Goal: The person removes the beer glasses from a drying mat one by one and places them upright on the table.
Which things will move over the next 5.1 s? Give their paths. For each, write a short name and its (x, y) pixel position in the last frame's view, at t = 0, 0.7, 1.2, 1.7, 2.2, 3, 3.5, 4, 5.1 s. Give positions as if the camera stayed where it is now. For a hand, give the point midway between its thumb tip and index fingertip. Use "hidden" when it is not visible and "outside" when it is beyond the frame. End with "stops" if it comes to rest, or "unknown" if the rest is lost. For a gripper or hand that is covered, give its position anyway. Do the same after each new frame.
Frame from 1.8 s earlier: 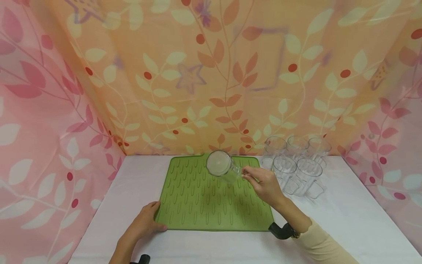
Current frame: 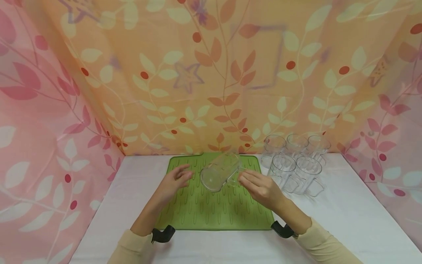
clear beer glass with handle: (220, 172) (219, 176) (216, 179) (216, 180) (215, 180) (215, 179) (214, 179) (215, 181) (222, 188)
left hand: (190, 169) (204, 166) (213, 173) (213, 175) (212, 176) (211, 177) (211, 177) (211, 178) (216, 188)
right hand: (239, 182) (238, 186) (236, 190) (235, 190) (235, 190) (232, 193) (236, 183) (242, 177) (242, 179)

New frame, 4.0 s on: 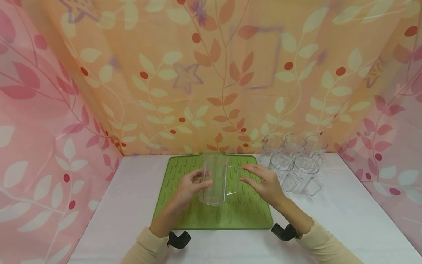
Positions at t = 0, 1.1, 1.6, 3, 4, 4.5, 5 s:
clear beer glass with handle: (214, 180) (221, 188) (222, 188) (226, 188) (251, 168) (271, 155) (291, 149)
left hand: (210, 177) (215, 187) (217, 189) (221, 189) (204, 191) (185, 191) (175, 195)
right hand: (241, 176) (241, 178) (240, 181) (246, 182) (274, 167) (294, 158) (315, 152)

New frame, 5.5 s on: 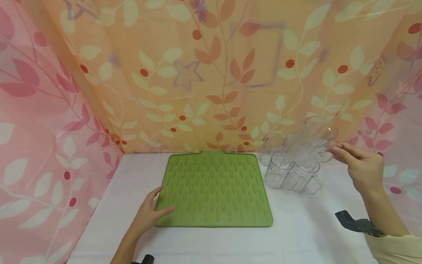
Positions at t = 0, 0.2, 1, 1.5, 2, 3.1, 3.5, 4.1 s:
clear beer glass with handle: (312, 142) (318, 141) (340, 146) (349, 153) (346, 165) (326, 175) stops
left hand: (166, 197) (164, 199) (164, 208) (162, 213) stops
right hand: (336, 145) (343, 146) (369, 153) (380, 164) (373, 176) (348, 184) stops

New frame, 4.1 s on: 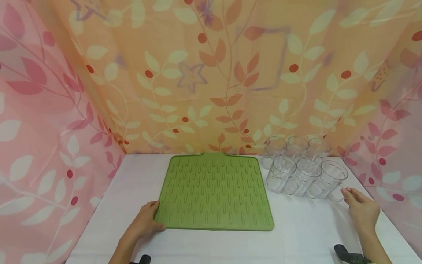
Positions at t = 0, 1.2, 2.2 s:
right hand: (349, 190) (356, 184) (309, 169)

